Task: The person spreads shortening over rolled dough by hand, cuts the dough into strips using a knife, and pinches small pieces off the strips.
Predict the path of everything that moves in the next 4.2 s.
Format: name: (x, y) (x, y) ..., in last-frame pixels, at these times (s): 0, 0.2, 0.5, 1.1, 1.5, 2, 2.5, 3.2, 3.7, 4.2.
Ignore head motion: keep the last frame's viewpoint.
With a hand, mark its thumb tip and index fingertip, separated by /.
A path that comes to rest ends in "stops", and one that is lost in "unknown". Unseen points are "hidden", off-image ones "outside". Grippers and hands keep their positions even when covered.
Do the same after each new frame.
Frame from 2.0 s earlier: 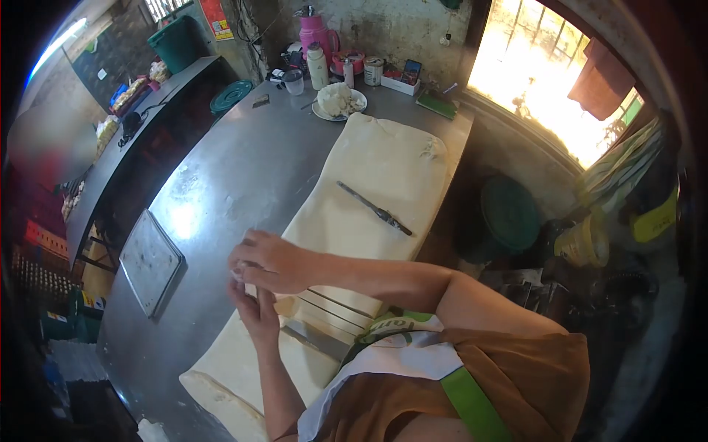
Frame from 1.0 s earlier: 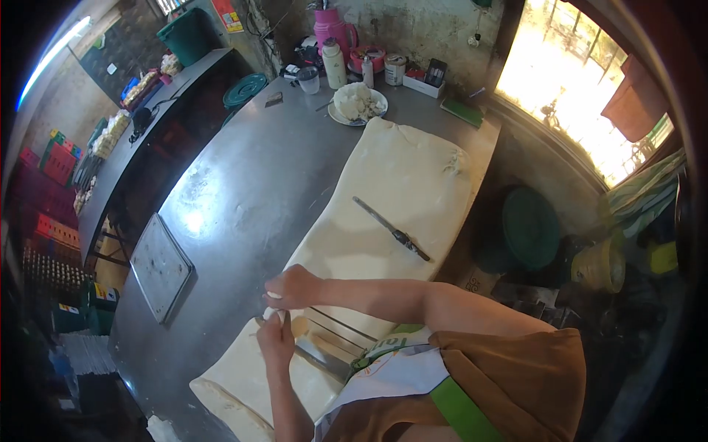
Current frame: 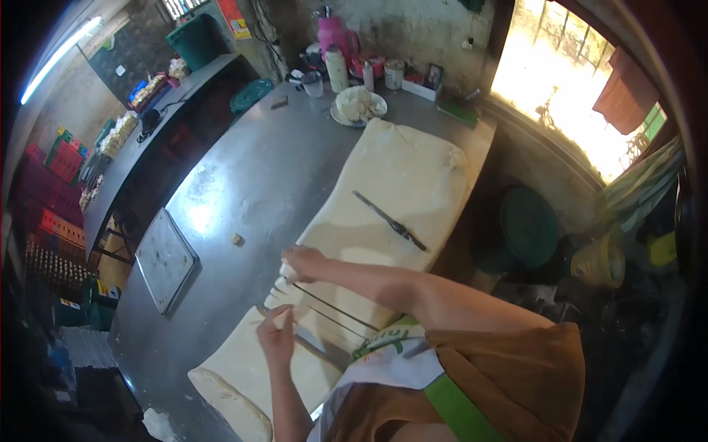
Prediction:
left hand: (284, 314)/(280, 301) (268, 310)/(257, 296) (263, 303)/(253, 289) (258, 306)/(252, 295) (285, 320)/(284, 308) (262, 307)/(260, 299) (254, 307)/(242, 294) (267, 308)/(262, 295) (262, 304)/(253, 294) (256, 306)/(253, 297)
right hand: (278, 277)/(281, 266) (263, 311)/(257, 299) (255, 311)/(250, 299) (263, 309)/(262, 299) (270, 297)/(274, 287) (251, 318)/(247, 301) (259, 327)/(258, 317) (257, 315)/(256, 304) (265, 325)/(261, 310) (259, 307)/(259, 292)

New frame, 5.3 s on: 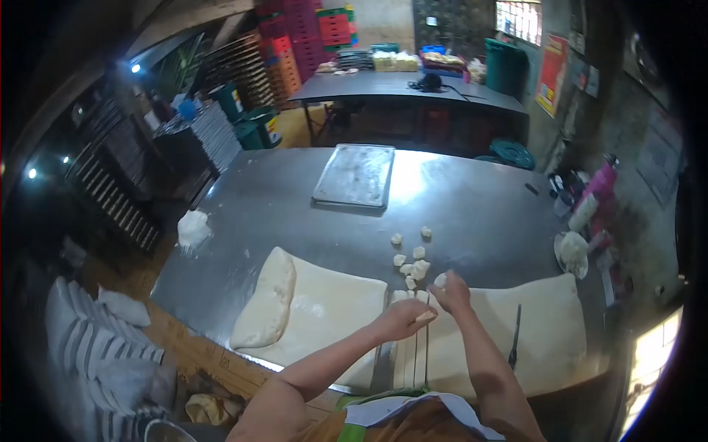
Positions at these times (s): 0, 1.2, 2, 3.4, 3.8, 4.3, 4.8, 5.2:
long dough strip: (424, 317) (392, 279) (411, 290) (412, 295) (421, 295) hidden hidden hidden
pile of small dough pieces: (413, 261) (413, 261) (413, 261) (413, 261) (413, 261) (413, 261) (413, 253) (420, 228)
left hand: (420, 310)/(426, 301) (397, 263)/(393, 243) (409, 297)/(416, 278) (412, 298)/(422, 288) (413, 313)/(426, 305) (419, 318)/(430, 315) (410, 259)/(410, 241) (408, 256)/(420, 261)
right hand: (429, 282)/(437, 278) (416, 311)/(420, 286) (407, 300)/(413, 290) (412, 300)/(421, 291) (425, 298)/(432, 293) (419, 295)/(428, 294) (416, 266)/(427, 242) (408, 260)/(408, 256)

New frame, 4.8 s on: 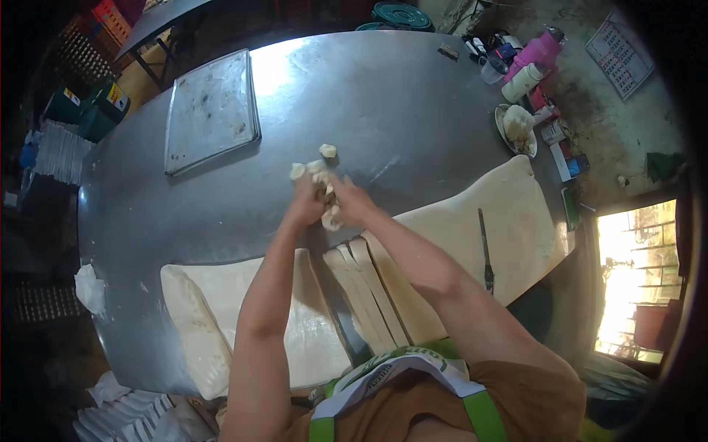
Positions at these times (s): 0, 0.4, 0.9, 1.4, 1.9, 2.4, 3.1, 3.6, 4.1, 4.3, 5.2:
long dough strip: (354, 298) (354, 298) (347, 315) (399, 342) (369, 347) (382, 326) (484, 345) (396, 354) (360, 337) (366, 331) (335, 337)
long dough strip: (370, 295) (370, 295) (370, 295) (413, 357) (395, 373) (352, 289) (369, 370) stops
pile of small dough pieces: (322, 190) (317, 149) stops
left hand: (321, 198)/(311, 173) (322, 223)/(341, 212) (327, 341)/(312, 316) (416, 367)/(415, 337) (386, 360)/(388, 327) (319, 250)/(312, 244) (425, 418)/(420, 400) (423, 398)/(424, 371) (373, 371)/(364, 354) (384, 367)/(382, 348) (341, 332)/(345, 310)
right hand: (335, 210)/(337, 169) (322, 219)/(320, 209) (338, 309)/(333, 300) (437, 380)/(454, 363) (400, 402)/(417, 385) outside (609, 307)/(607, 294) (438, 418)/(450, 412) (376, 399)/(376, 391) (386, 385)/(387, 383) (355, 363)/(347, 347)

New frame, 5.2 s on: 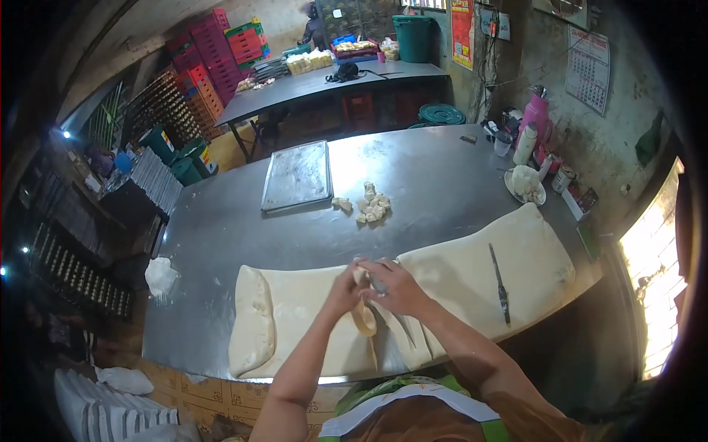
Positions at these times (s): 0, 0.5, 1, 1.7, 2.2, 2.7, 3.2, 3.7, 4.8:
long dough strip: (364, 315) (374, 305) (377, 311) (352, 307) (362, 311) (365, 312) (376, 305) (371, 300) (343, 294)
left hand: (367, 288)/(369, 258) (383, 296)/(387, 284) (377, 288)/(379, 270) (362, 284)/(367, 263) (377, 295)/(378, 277) (370, 299)/(375, 287) (381, 305)/(388, 293) (381, 299)/(384, 284) (351, 282)/(351, 266)
right hand: (371, 292)/(366, 270) (377, 290)/(384, 280) (376, 301)/(376, 289) (362, 289)/(361, 273) (377, 300)/(377, 288) (381, 284)/(382, 275) (393, 276)/(391, 264) (379, 283)/(380, 273) (347, 290)/(347, 273)

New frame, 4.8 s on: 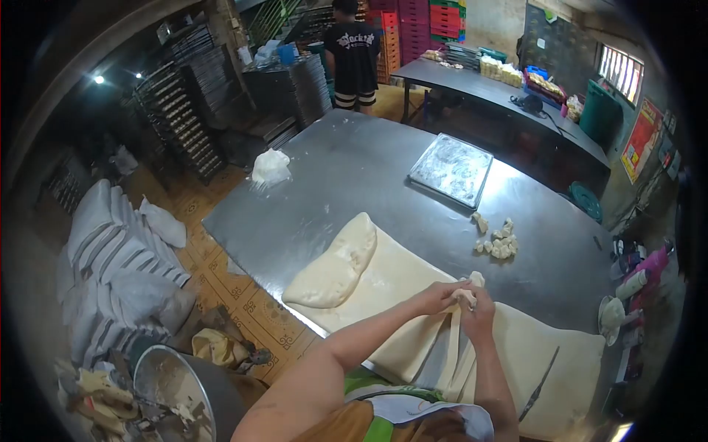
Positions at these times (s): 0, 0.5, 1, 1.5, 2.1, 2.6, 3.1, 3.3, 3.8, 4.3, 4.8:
long dough strip: (448, 305) (460, 330) (465, 313) (489, 312) (477, 309) (474, 325) (472, 325) (465, 321) (469, 303) (481, 359) (486, 321)
left hand: (462, 300)/(473, 287) (470, 306)/(485, 295) (470, 318)/(479, 309) (481, 317)/(496, 305) (478, 307)/(495, 293) (464, 326)/(479, 315) (470, 329)/(470, 327) (469, 329)/(464, 330) (467, 318)/(477, 310) (479, 357)/(490, 353) (480, 327)/(493, 317)
right hand: (454, 304)/(465, 291) (464, 316)/(470, 306) (482, 308)/(493, 301) (484, 314)/(495, 303) (471, 311)/(486, 295) (482, 308)/(491, 303) (481, 311)/(488, 309) (478, 311)/(483, 312) (486, 310)/(497, 305) (483, 325)/(492, 325) (485, 326)/(493, 320)

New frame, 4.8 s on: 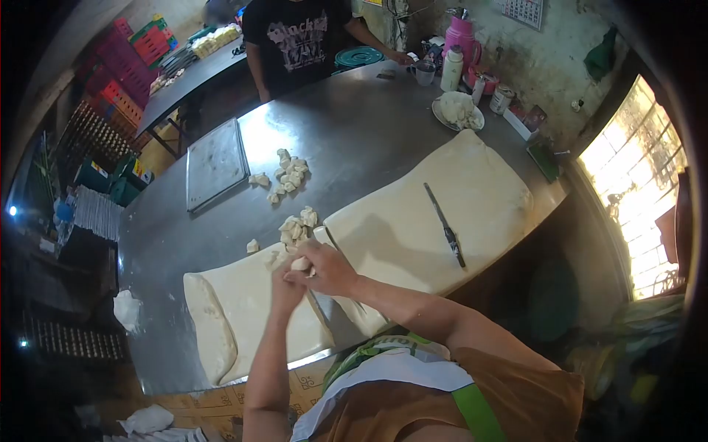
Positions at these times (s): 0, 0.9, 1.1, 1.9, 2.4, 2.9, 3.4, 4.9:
pile of small dough pieces: (297, 229) (297, 229) (295, 226) (292, 176) (292, 176) (292, 176) (292, 176) hidden
left hand: (306, 270)/(306, 253) (286, 265)/(289, 262) (259, 249)/(252, 234) (286, 269)/(282, 255) (298, 283)/(289, 267) (347, 389)/(347, 392) (421, 414)/(431, 405) outside
right hand: (296, 273)/(300, 259) (305, 246)/(309, 231) (308, 244)/(303, 212) (288, 265)/(289, 255) (324, 284)/(324, 267) (430, 357)/(422, 356) (411, 381)/(399, 376) (388, 418)/(383, 416)

